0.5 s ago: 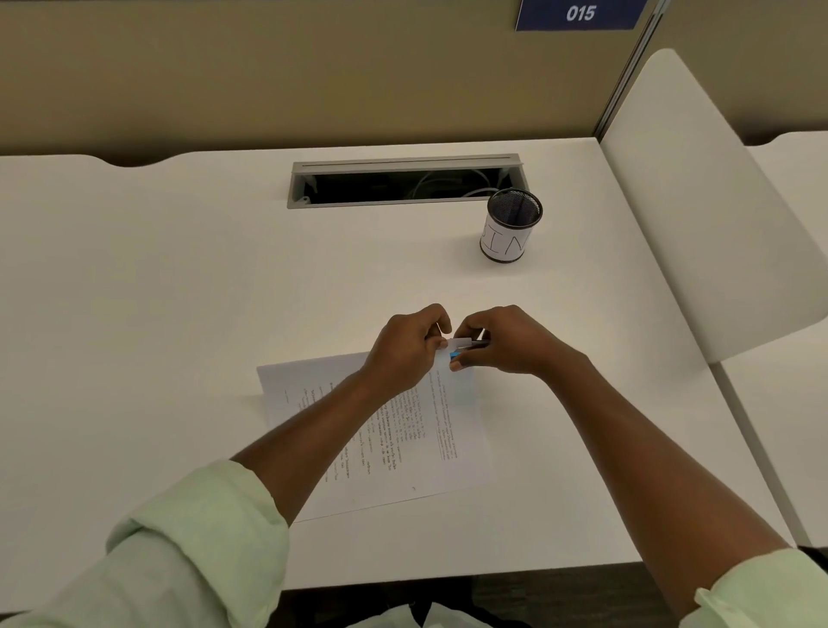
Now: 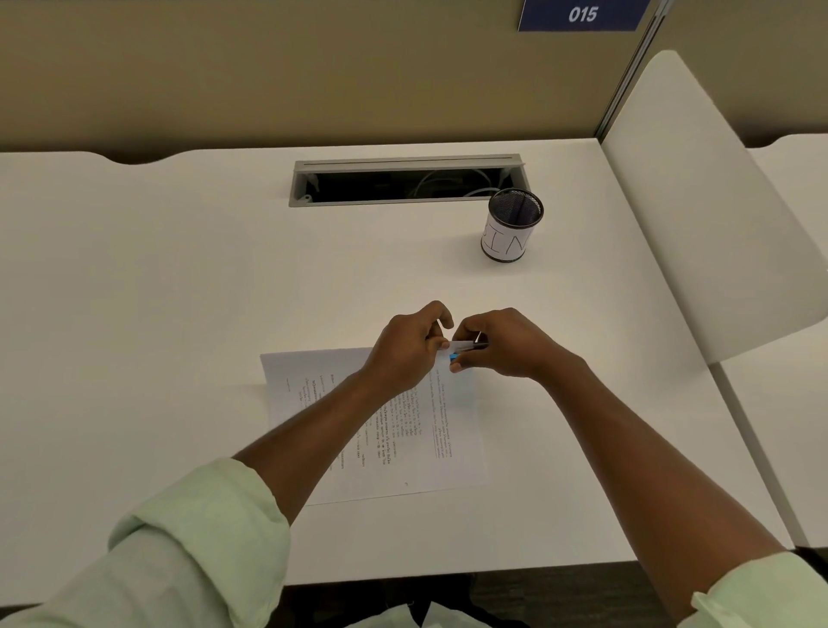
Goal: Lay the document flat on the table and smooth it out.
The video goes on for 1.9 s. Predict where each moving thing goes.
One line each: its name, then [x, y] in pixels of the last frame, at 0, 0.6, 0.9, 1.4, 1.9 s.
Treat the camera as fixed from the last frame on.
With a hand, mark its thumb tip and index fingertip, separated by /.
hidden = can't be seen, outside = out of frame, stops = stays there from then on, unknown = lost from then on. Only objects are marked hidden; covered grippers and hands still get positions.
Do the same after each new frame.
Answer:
printed paper document: [378, 423] [374, 425] [403, 432] [399, 409] [386, 398]
small blue and silver stapler: [467, 348] [503, 323] [549, 323] [556, 320] [555, 330]
left hand: [438, 336]/[446, 328] [412, 327]/[419, 325] [365, 329]/[373, 319] [338, 325]/[329, 313] [365, 448]/[332, 396]
right hand: [452, 366]/[457, 350] [481, 334]/[494, 326] [528, 322]/[553, 323] [530, 316]/[578, 312] [406, 424]/[437, 369]

